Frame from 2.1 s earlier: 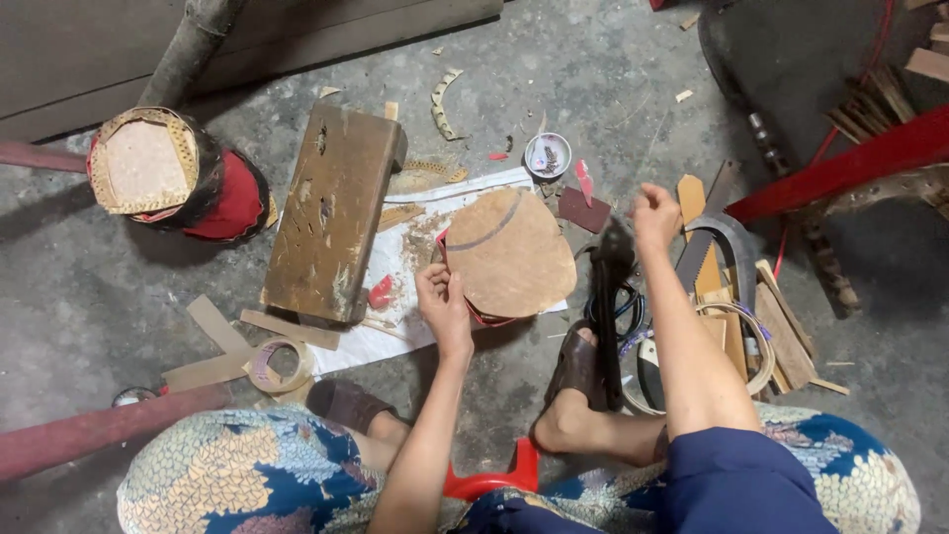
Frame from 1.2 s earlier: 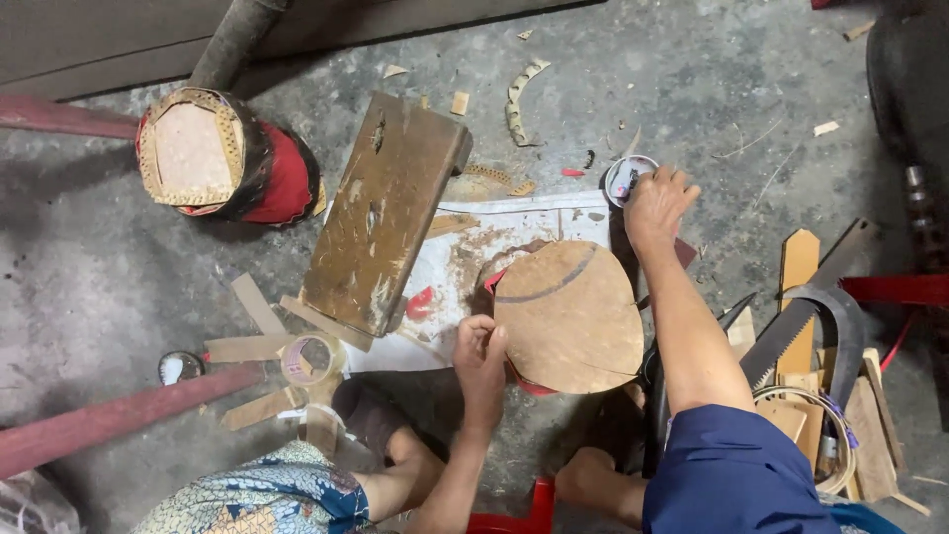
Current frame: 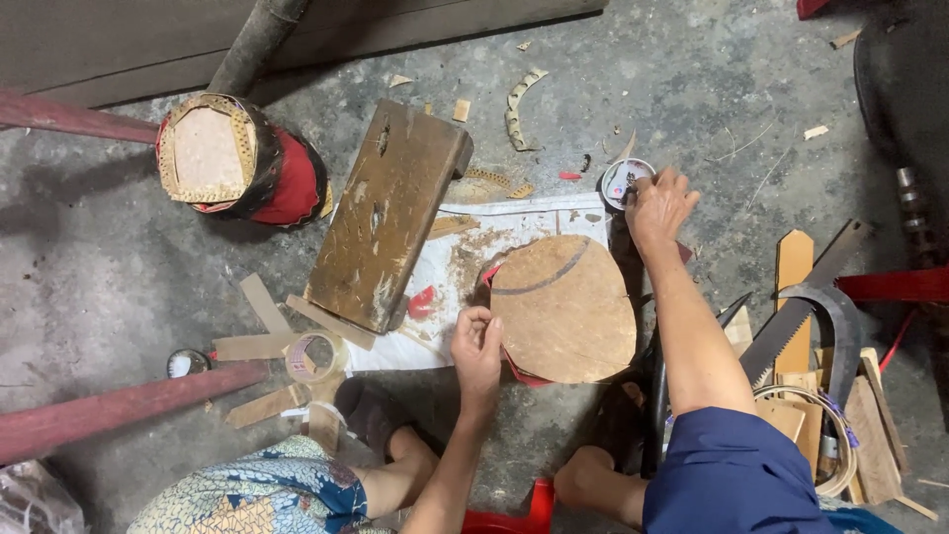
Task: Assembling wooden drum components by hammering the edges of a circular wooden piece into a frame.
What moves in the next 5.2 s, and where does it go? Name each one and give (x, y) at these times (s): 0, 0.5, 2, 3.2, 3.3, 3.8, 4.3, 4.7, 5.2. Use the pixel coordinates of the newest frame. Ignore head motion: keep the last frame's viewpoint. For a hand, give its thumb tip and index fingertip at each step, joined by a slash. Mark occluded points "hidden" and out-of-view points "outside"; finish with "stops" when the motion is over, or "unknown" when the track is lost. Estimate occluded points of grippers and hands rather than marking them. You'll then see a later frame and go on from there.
small metal nail: hidden hidden (630, 181) (435, 288) (441, 286) (508, 286) (494, 309) stops
round wooden disc: (564, 309) (562, 309) (563, 309) (509, 304) (506, 307) (533, 296) (558, 303) stops
left hand: (498, 320)/(491, 319) (498, 320)/(490, 317) (499, 321)/(493, 317) (442, 328)/(436, 326) (442, 326)/(436, 325) (480, 310)/(473, 306) (496, 313)/(492, 311) (493, 317)/(488, 312) (503, 328)/(489, 309)
right hand: (635, 196)/(636, 194) (632, 191)/(628, 192) (637, 184)/(638, 179) (436, 296)/(432, 282) (445, 298)/(439, 284) (510, 289)/(511, 278) (500, 307)/(495, 302) (493, 312)/(489, 312) (502, 306)/(499, 306)

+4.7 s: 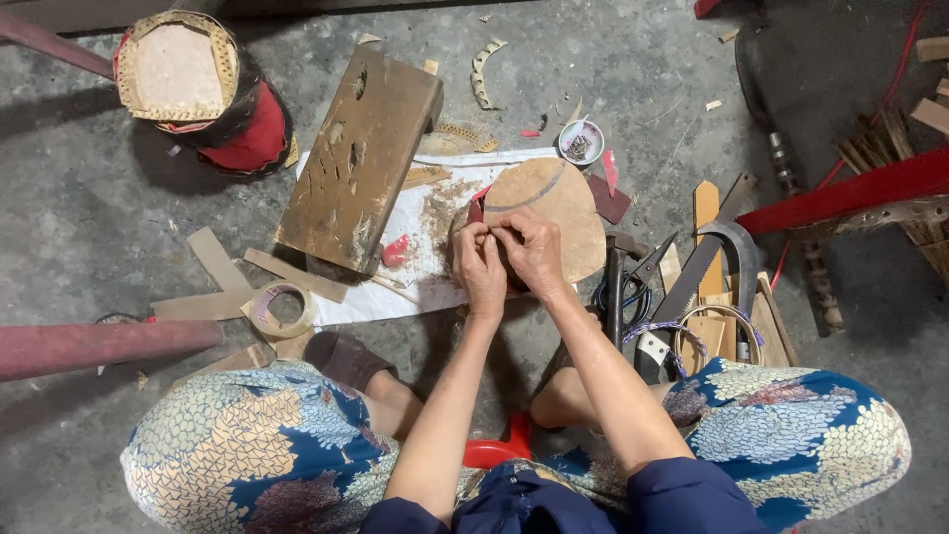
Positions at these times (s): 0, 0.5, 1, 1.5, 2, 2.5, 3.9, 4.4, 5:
right hand: (491, 228)/(488, 226) (497, 223)/(495, 222) (507, 215)/(504, 209) (497, 226)/(497, 222) (491, 230)/(491, 233) (494, 230)/(491, 235) (508, 240)/(487, 234) (648, 199)/(649, 173) (617, 275)/(627, 274)

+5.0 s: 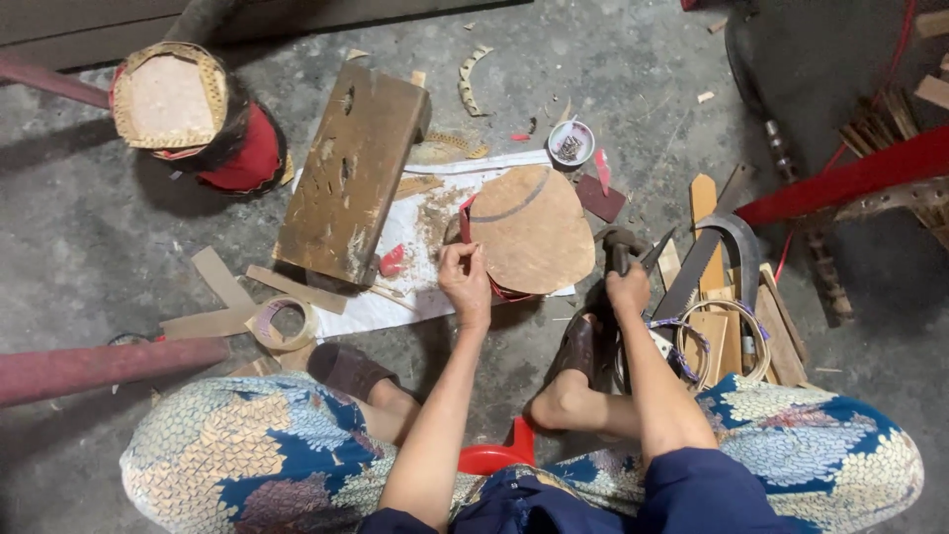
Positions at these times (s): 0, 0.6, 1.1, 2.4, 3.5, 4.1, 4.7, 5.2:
claw hammer: (621, 252) (575, 205) (514, 240) (528, 245) (513, 248) (529, 250) (528, 250) (508, 252)
right hand: (615, 273)/(626, 271) (554, 235)/(566, 209) (502, 267)/(516, 256) (515, 267)/(522, 252) (499, 272)/(511, 259) (506, 272)/(512, 261) (511, 274)/(519, 258) (498, 267)/(504, 270)

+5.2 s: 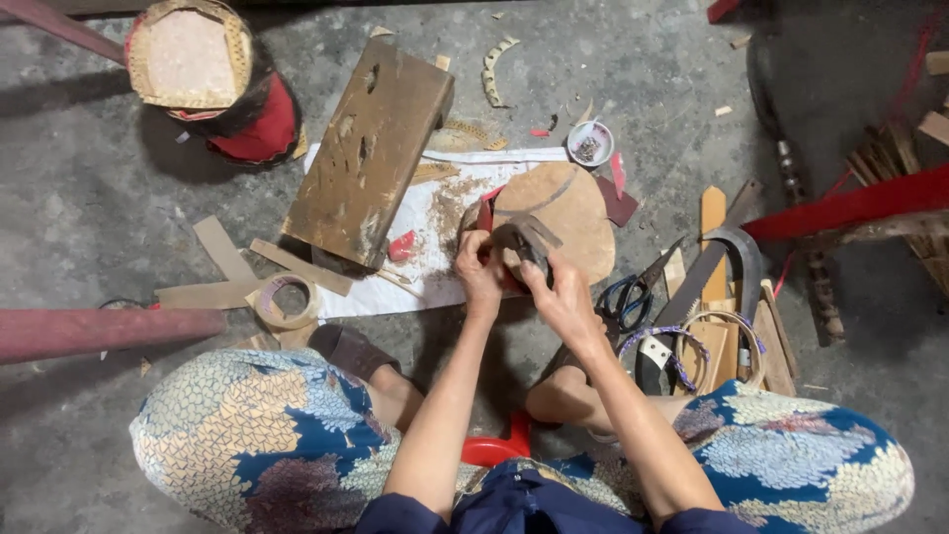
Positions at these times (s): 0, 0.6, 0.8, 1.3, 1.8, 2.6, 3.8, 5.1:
claw hammer: (526, 242) (551, 236) (553, 240) (544, 240) (527, 247) (555, 235) (528, 245) (551, 247)
right hand: (521, 255)/(525, 259) (537, 265)/(539, 267) (543, 270)/(547, 261) (536, 258)/(533, 262) (524, 266)/(527, 262) (549, 267)/(551, 249) (524, 265)/(521, 257) (536, 265)/(539, 253)

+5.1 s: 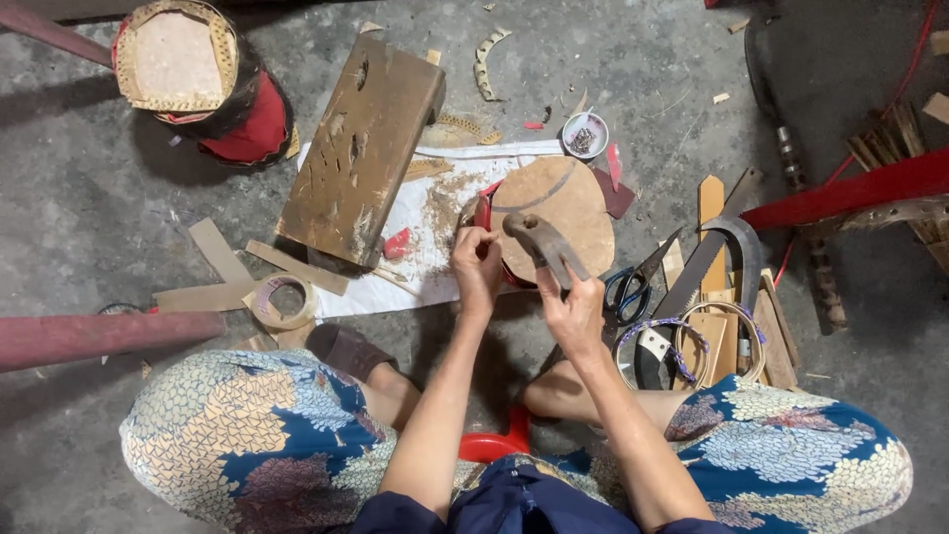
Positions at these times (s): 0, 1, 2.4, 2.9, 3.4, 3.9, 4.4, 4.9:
claw hammer: (544, 242) (548, 240) (544, 239) (541, 243) (537, 244) (535, 242) (524, 230) (544, 236)
left hand: (497, 242)/(495, 241) (499, 237)/(499, 232) (500, 240)/(499, 238) (500, 243)/(478, 226) (503, 241)/(493, 223) (497, 228)/(494, 222) (497, 235)/(492, 232) (498, 234)/(497, 234)

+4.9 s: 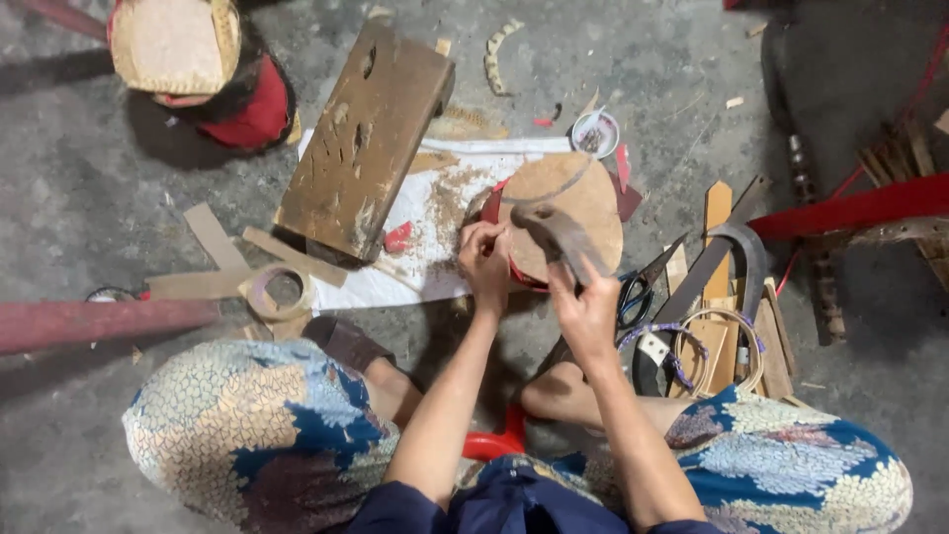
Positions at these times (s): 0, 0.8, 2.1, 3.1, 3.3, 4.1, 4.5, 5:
claw hammer: (558, 236) (539, 237) (547, 238) (568, 237) (569, 234) (547, 233) (533, 231) (543, 235)
left hand: (505, 232)/(505, 232) (503, 235)/(503, 227) (511, 239)/(494, 216) (510, 239)/(498, 220) (508, 236)/(500, 220) (504, 230)/(505, 231) stops
right hand: (548, 257)/(544, 244) (537, 256)/(544, 234) (542, 259)/(549, 242) (564, 259)/(570, 231) (562, 255)/(569, 232) (537, 247)/(547, 232) (542, 249)/(544, 237) (540, 255)/(541, 252)

